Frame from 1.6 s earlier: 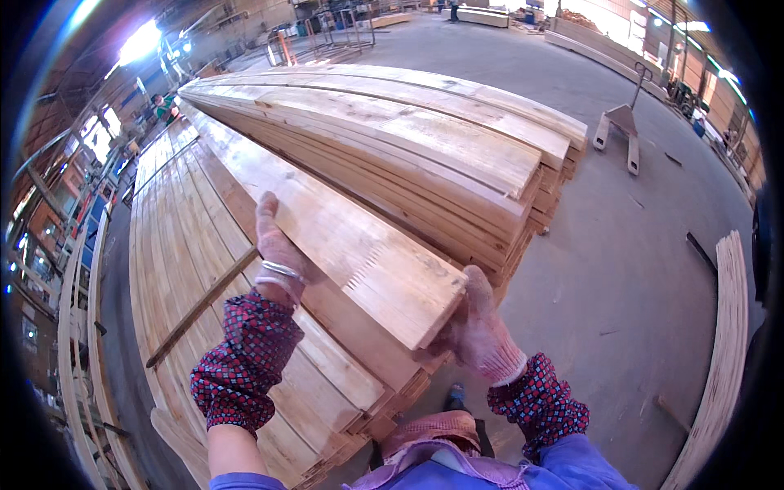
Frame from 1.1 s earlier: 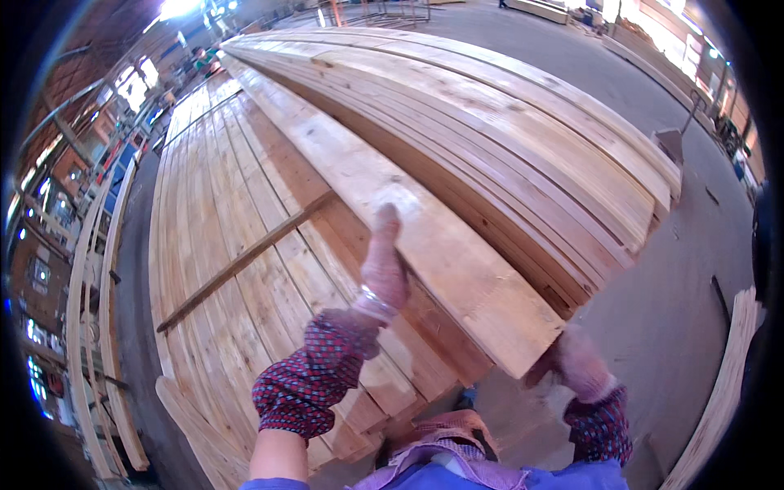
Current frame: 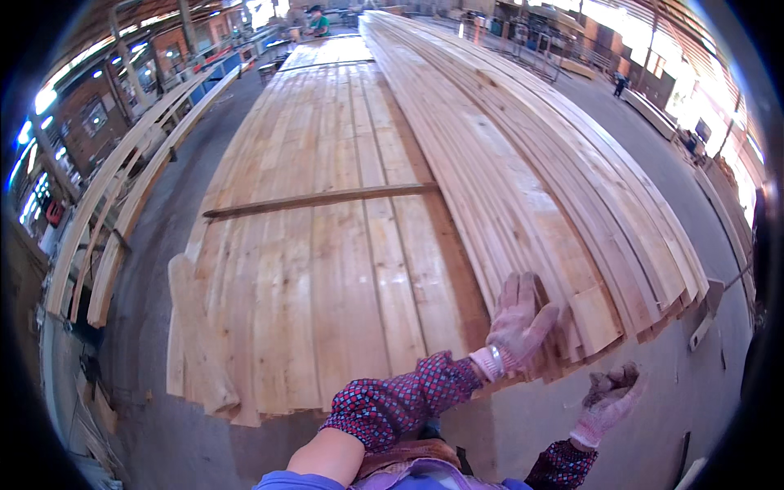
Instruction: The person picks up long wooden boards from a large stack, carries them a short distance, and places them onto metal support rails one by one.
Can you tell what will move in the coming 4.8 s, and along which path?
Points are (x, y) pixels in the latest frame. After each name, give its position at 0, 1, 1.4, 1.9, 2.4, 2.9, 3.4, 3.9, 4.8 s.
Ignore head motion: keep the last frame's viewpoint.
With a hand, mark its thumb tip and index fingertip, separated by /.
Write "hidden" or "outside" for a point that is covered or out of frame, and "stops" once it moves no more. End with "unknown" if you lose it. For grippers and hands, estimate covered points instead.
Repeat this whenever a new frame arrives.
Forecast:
bundle of long wooden boards: hidden (108, 263) (108, 263) (108, 263) (103, 292) (95, 284) (100, 281) (86, 261) (90, 242)
left hand: (547, 313)/(513, 278) (143, 421)/(137, 411) (115, 409)/(119, 409) (87, 312)/(97, 320) (105, 304)/(115, 315) (97, 300)/(105, 308) (98, 296)/(110, 300) (87, 287)/(95, 292) (72, 255)/(81, 254)
right hand: (643, 371)/(625, 365) (131, 362)/(133, 372) (109, 338)/(112, 346) (106, 334)/(106, 341) (105, 326)/(110, 328) (96, 321)/(100, 323) (98, 324)/(103, 326) (80, 307)/(86, 309) (80, 294)/(82, 294)

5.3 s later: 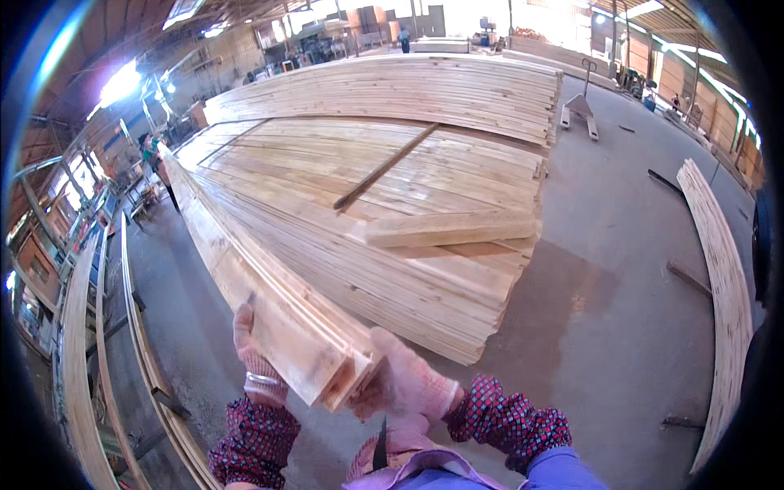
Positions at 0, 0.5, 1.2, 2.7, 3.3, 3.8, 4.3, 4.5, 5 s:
bundle of long wooden boards: (263, 294) (378, 180) (477, 75) (514, 67) (503, 77) (496, 63) hidden hidden hidden
left hand: (244, 308)/(273, 288) (374, 151)/(389, 149) (488, 43)/(489, 46) (512, 74)/(519, 78) (519, 80)/(509, 92) (556, 215)/(537, 225) (496, 439)/(470, 434) outside outside
right hand: (376, 331)/(338, 370) (498, 167)/(466, 203) (554, 55)/(537, 69) (568, 75)/(558, 76) (563, 77)/(556, 78) (559, 108)/(552, 110) (456, 241)/(444, 252) (395, 397)/(393, 406) outside

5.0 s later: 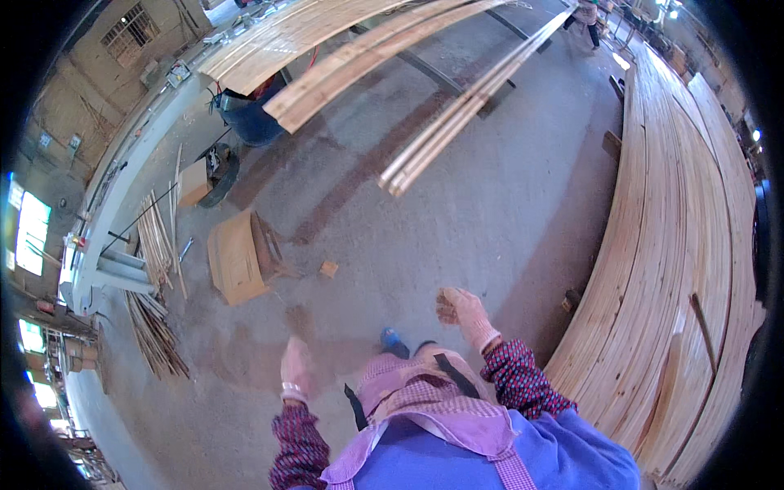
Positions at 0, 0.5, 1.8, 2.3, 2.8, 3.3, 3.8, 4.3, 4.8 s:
bundle of long wooden boards: (468, 104) (450, 71) (478, 75) (493, 87) (472, 64) (491, 37) (627, 130) (727, 298) (712, 421)
long wooden board: (368, 59) (373, 36) hidden hidden hidden hidden hidden hidden hidden
left hand: (312, 353)/(304, 346) (305, 118)/(291, 109) (411, 182)/(412, 193) (424, 160)/(432, 179) (416, 119)/(425, 134) (450, 38)/(468, 60) (600, 120)/(603, 143) (727, 278)/(722, 292) unknown
right hand: (449, 288)/(440, 292) (397, 162)/(390, 168) (399, 163)/(403, 180) (422, 203)/(423, 207) (406, 167)/(394, 170) (429, 97)/(408, 95) (601, 221)/(580, 202) (704, 395)/(695, 382) (673, 476)/(673, 467)

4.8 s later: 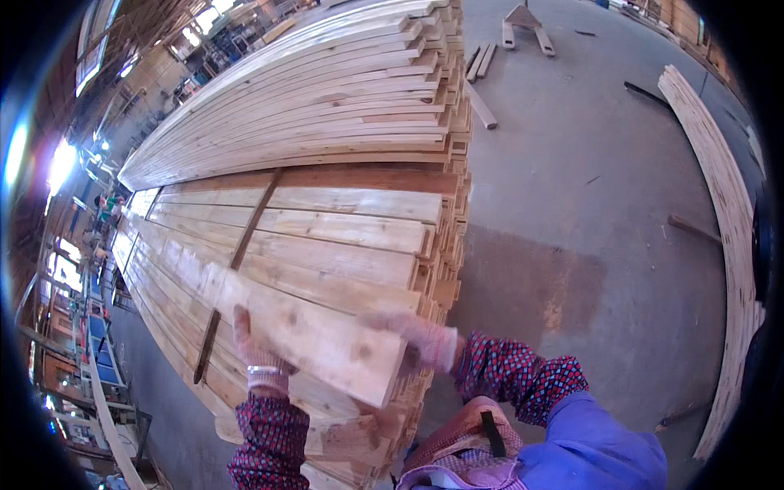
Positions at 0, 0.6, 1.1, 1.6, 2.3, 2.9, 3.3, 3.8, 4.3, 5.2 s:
bundle of long wooden boards: (251, 306) (347, 177) (357, 158) (351, 163) (332, 157) hidden hidden hidden hidden hidden
left hand: (235, 309)/(264, 293) (339, 188)/(354, 187) (355, 165)/(365, 168) (352, 167)/(358, 170) (379, 177)/(361, 173) (391, 430)/(359, 438) outside outside outside outside
right hand: (362, 324)/(350, 337) (478, 180)/(471, 180) (488, 136)/(462, 146) (467, 141)/(444, 153) (470, 153)/(453, 158) (277, 391)/(222, 321) unknown

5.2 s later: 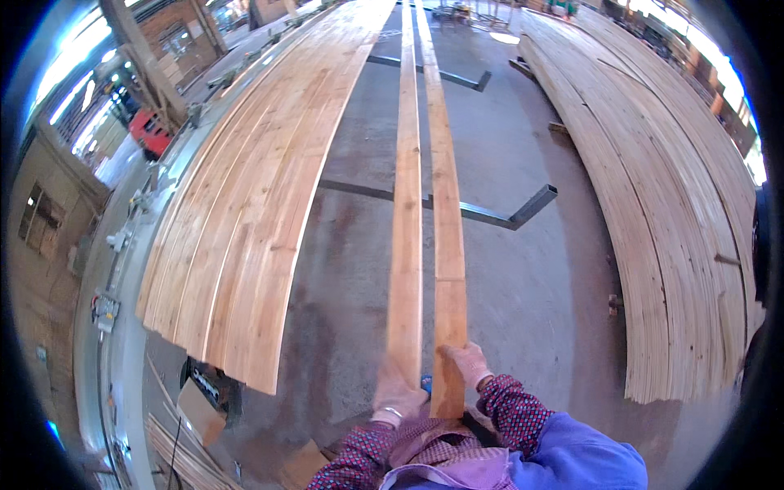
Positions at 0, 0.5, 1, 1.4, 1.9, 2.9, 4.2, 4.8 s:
pair of long wooden boards: (429, 208) (458, 208) (489, 195) (502, 200) stops
pair of long wooden boards: (288, 196) (288, 196) (288, 196) (288, 196) (288, 196) (284, 222) (394, 184) (458, 174)
left hand: (414, 392)/(389, 359) (486, 400)/(462, 366) (513, 384)/(494, 359) (523, 353)/(506, 330) (514, 366)/(498, 341) (250, 356)/(217, 344) (418, 298)/(393, 275) (479, 331)/(452, 307)
right hand: (444, 348)/(448, 348) (460, 364)/(481, 367) (491, 361)/(505, 363) (512, 318)/(524, 324) (497, 337)/(509, 344) (280, 349)/(283, 348) (388, 370)/(409, 366) (462, 382)/(472, 381)

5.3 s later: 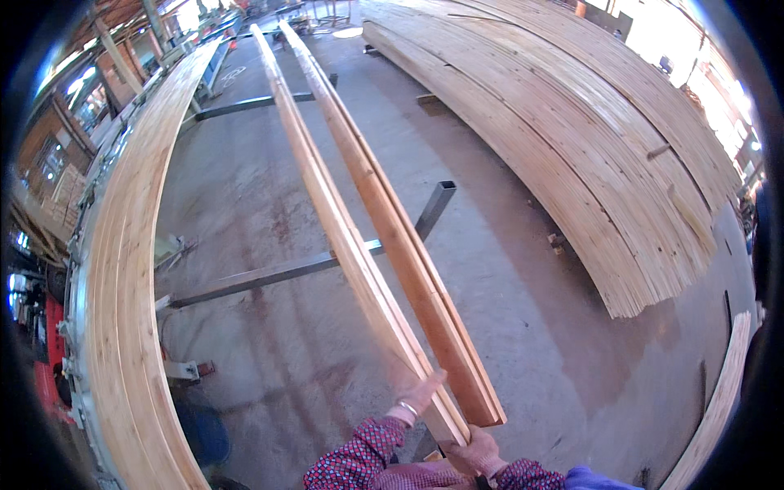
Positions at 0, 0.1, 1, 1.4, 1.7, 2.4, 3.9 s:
pair of long wooden boards: (349, 251) (360, 248) (372, 207) (327, 218) (244, 288) stops
long wooden board: (145, 251) (145, 251) (145, 251) (145, 251) (145, 251) (129, 372) (349, 244)
left hand: (438, 374)/(426, 365) (447, 375)/(435, 368) (442, 311)/(399, 294) (443, 311)/(402, 300) (352, 400)/(318, 382) (203, 466)/(175, 456) (392, 283)/(352, 269)
right hand: (447, 445)/(461, 432) (449, 445)/(464, 432) (454, 396)/(471, 385) (441, 404)/(458, 391) (379, 406)/(386, 385) (263, 481)/(269, 476) (425, 412)/(441, 412)

